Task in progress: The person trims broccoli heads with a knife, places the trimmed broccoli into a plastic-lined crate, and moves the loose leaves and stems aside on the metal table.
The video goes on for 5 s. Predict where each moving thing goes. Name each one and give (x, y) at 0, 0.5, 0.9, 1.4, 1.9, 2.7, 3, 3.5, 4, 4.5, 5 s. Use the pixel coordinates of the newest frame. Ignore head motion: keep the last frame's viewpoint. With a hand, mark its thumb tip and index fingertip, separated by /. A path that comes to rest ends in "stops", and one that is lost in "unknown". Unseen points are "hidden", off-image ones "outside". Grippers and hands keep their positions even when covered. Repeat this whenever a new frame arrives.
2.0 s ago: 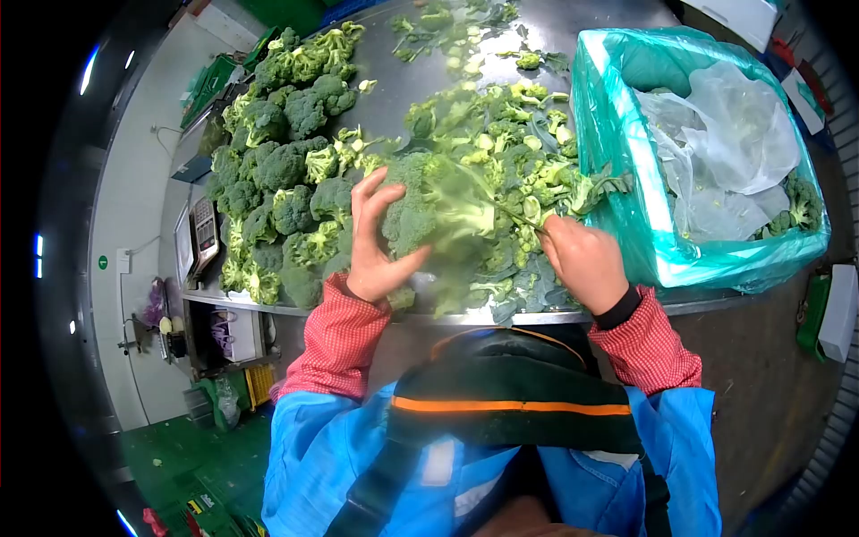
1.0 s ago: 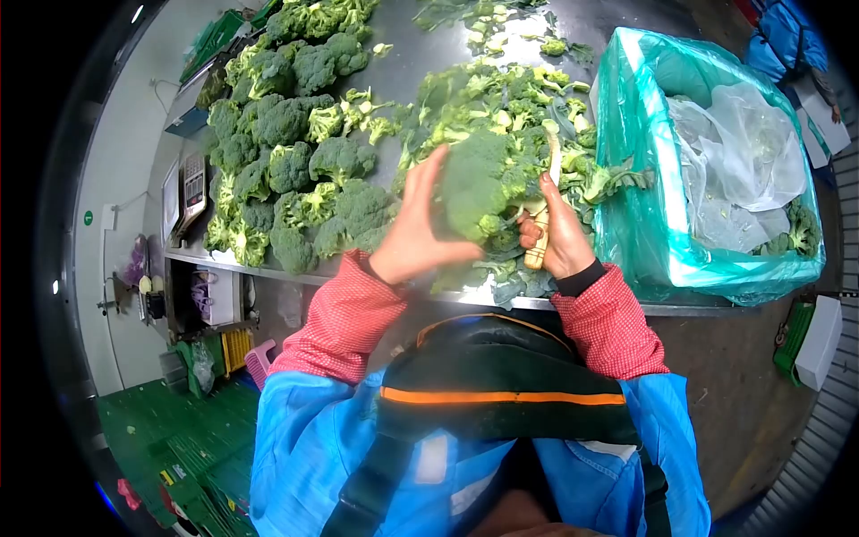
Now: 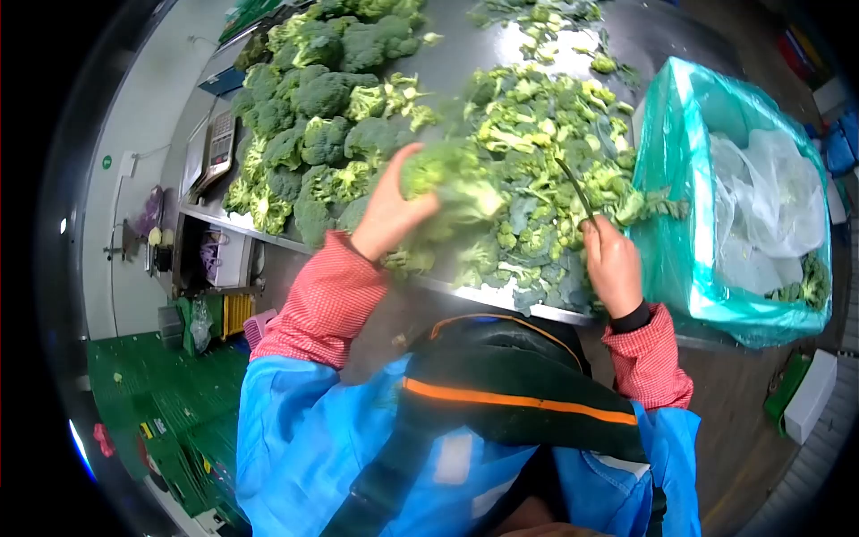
curved knife: (578, 193) (600, 171) (554, 157) (527, 150) (495, 154) hidden hidden hidden hidden (666, 270) (568, 199)
broccoli head: (447, 184) (471, 208) (229, 143) (262, 105) (240, 119) hidden hidden hidden hidden hidden hidden
broccoli head: (811, 282) (811, 282) (811, 282) (811, 282) (811, 282) (811, 282) (811, 282) (811, 282) (817, 284) (665, 149) (523, 199)
left hand: (439, 201)/(426, 147) (444, 217)/(443, 175) (211, 142)/(226, 137) (274, 110)/(250, 111) (221, 131)/(230, 134) (283, 81)/(269, 72) (616, 59)/(632, 39) (815, 289)/(835, 274) (818, 276)/(830, 259) (675, 131)/(676, 142) (522, 189)/(529, 177)
right hand: (584, 229)/(589, 229) (576, 177)/(574, 185) (525, 186)/(531, 189) (518, 185)/(527, 165) (492, 183)/(494, 175) (514, 216)/(517, 201) (544, 267)/(542, 252) (622, 346)/(614, 332) (619, 359)/(617, 349) (659, 301)/(647, 296) (596, 217)/(601, 217)

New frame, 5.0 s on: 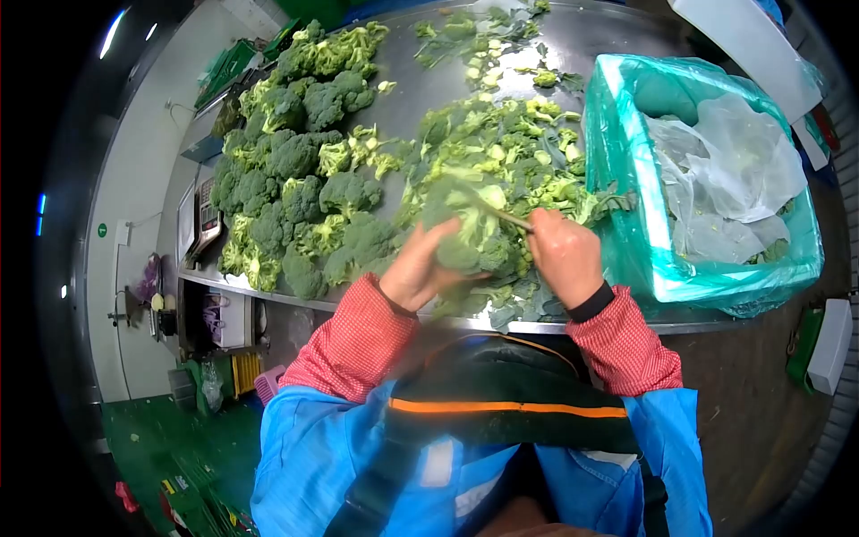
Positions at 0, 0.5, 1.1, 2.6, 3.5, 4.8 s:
curved knife: (510, 217) (482, 232) hidden hidden hidden hidden
broccoli head: (467, 226) (425, 220) (405, 209) hidden hidden hidden
broccoli head: hidden hidden hidden hidden (783, 153) (649, 50)
left hand: (456, 218)/(469, 205) (420, 226)/(407, 195) (407, 228)/(384, 177) (739, 187)/(767, 145) (759, 130)/(754, 116) (635, 42)/(601, 20)
right hand: (540, 228)/(544, 227) (506, 253)/(514, 247) (553, 234)/(555, 236) (596, 319)/(601, 312) (639, 322)/(637, 323) (588, 322)/(591, 313)

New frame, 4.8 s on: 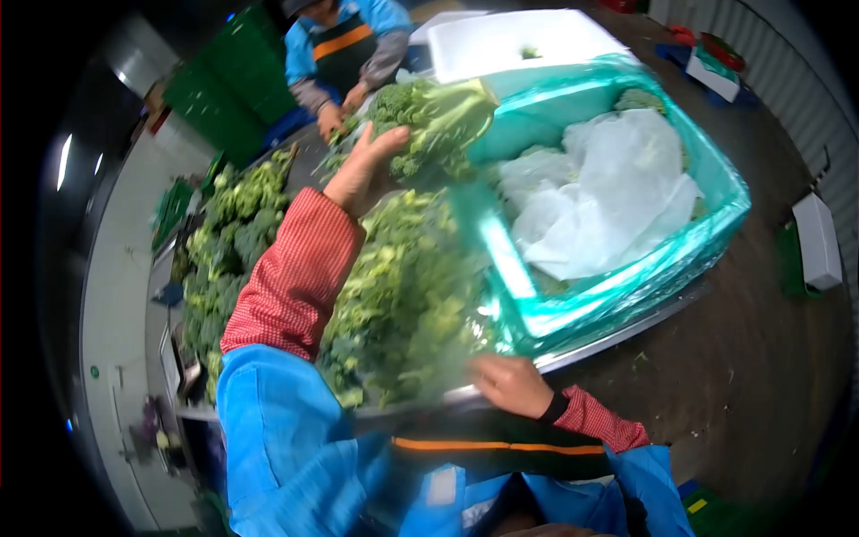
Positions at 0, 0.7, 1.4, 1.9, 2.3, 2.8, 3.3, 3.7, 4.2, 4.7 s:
curved knife: hidden hidden hidden (401, 291) (392, 322) (387, 284) (360, 304) (374, 336) (360, 330) (348, 325)
broccoli head: (427, 125) (383, 312) (383, 310) (336, 306) (321, 310) (287, 294) (334, 321) (297, 334) (281, 344) (279, 351)
left hand: (403, 131)/(396, 114) (385, 319)/(348, 307) (399, 328)/(359, 309) (303, 313)/(324, 293) (317, 315)/(309, 278) (280, 309)/(268, 274) (333, 342)/(321, 304) (316, 357)/(271, 315) (296, 370)/(255, 329) (253, 356)/(281, 334)
right hand: (474, 377)/(474, 369) (439, 332)/(445, 330) (449, 313)/(455, 311) (418, 316)/(431, 316) (419, 322)/(426, 319) (402, 304)/(414, 306) (376, 335)/(381, 329) (389, 340)/(397, 334) (396, 313)/(405, 313) (365, 342)/(375, 341)

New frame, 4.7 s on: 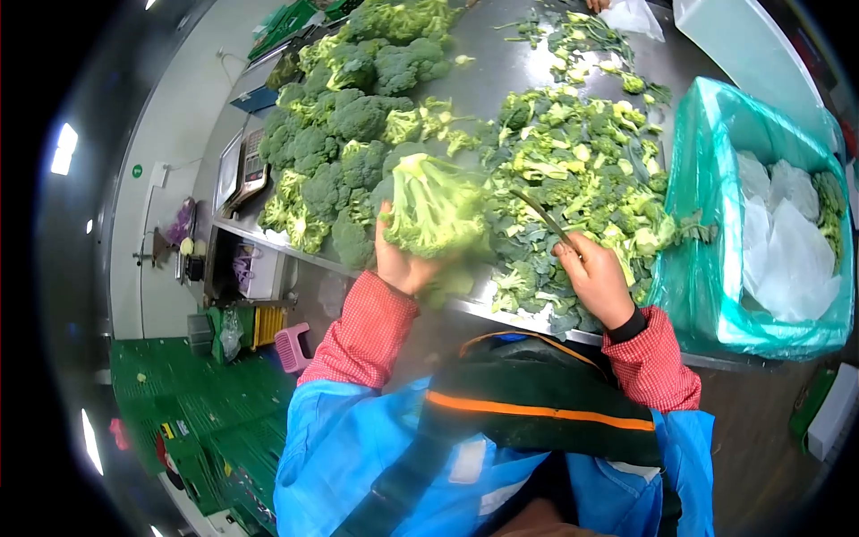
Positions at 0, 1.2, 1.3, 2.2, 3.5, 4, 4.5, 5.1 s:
curved knife: (542, 216) (541, 208) hidden hidden hidden hidden (682, 309) hidden
broccoli head: (432, 207) (464, 210) (447, 207) (325, 136) hidden hidden hidden hidden
broccoli head: (828, 195) (828, 195) (828, 195) (828, 195) (828, 195) (823, 200) (681, 94) (550, 207)
left hand: (382, 198)/(434, 184) (452, 227)/(436, 178) (438, 221)/(419, 171) (292, 139)/(299, 137) (830, 274)/(847, 257) (828, 237)/(834, 194) (706, 59)/(724, 89) (553, 224)/(523, 186)
right hand: (559, 248)/(564, 251) (547, 237)/(550, 221) (558, 250)/(563, 247) (557, 247)/(562, 240) (664, 355)/(658, 345) (667, 370)/(663, 362) (676, 324)/(669, 320) (626, 254)/(632, 253)

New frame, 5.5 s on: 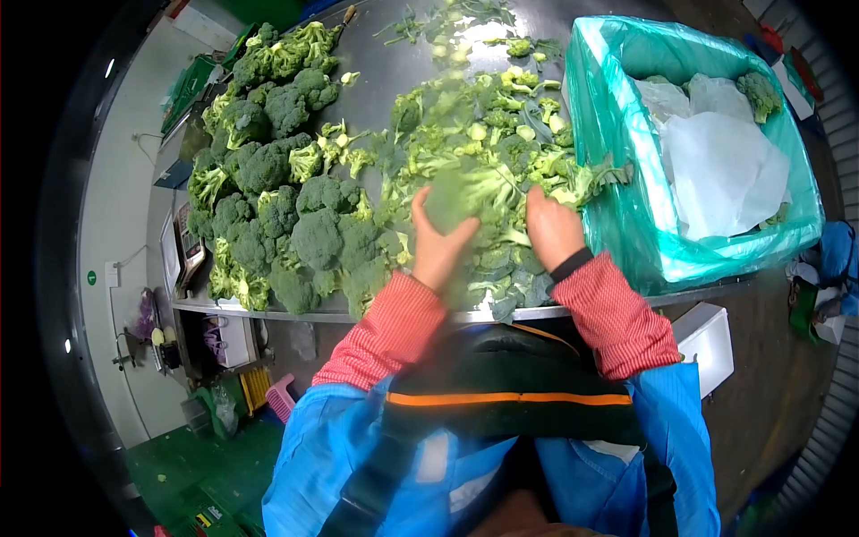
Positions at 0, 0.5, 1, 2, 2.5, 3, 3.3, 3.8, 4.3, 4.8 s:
curved knife: hidden hidden (497, 163) (499, 176) (506, 182) (476, 228) (468, 229) (479, 207) (490, 185) (501, 163)
broccoli head: (468, 199) (431, 208) (452, 226) (392, 211) (451, 201) (410, 202) (388, 206) (398, 217) (399, 221) (443, 227)
left hand: (474, 221)/(432, 184) (398, 229)/(422, 195) (410, 223)/(440, 201) (357, 221)/(363, 190) (432, 256)/(403, 173) (388, 213)/(367, 175) (372, 225)/(349, 182) (375, 221)/(364, 190) (376, 230)/(361, 192) (393, 207)/(411, 207)
right hand: (539, 209)/(540, 206) (556, 209)/(561, 208) (488, 218)/(490, 183) (517, 211)/(520, 202) (495, 188)/(490, 208) (514, 238)/(519, 231) (510, 240)/(517, 238) (495, 243)/(499, 236) (549, 205)/(552, 204) (483, 207)/(481, 197)

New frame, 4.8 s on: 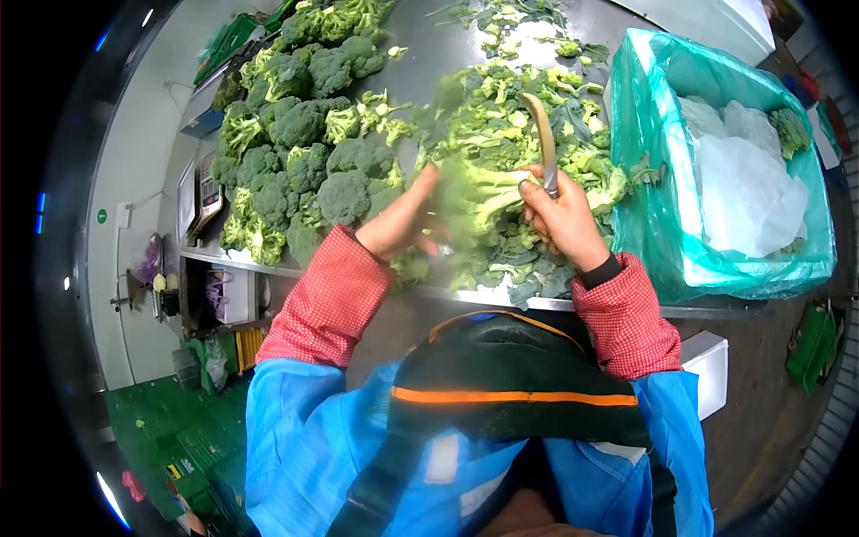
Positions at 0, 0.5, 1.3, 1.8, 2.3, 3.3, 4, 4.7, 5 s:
curved knife: (546, 145) (554, 165) (510, 187) (539, 190) (519, 191) (479, 195) hidden hidden hidden
broccoli head: (476, 201) (480, 186) (491, 207) (453, 171) (436, 173) (422, 178) (373, 183) hidden hidden
left hand: (439, 166)/(449, 175) (500, 234)/(446, 145) (466, 204)/(484, 203) (449, 186)/(424, 132) (430, 181)/(408, 134) (427, 204)/(401, 137) (382, 198)/(358, 146) (566, 76)/(578, 44) (783, 151)/(795, 133)
right hand: (524, 182)/(521, 175) (533, 171)/(531, 190) (542, 206)/(551, 202) (559, 205)/(567, 201) (548, 202)/(555, 201) (524, 208)/(529, 205) (528, 215)/(536, 210) (566, 283)/(570, 274) (612, 316)/(611, 307)

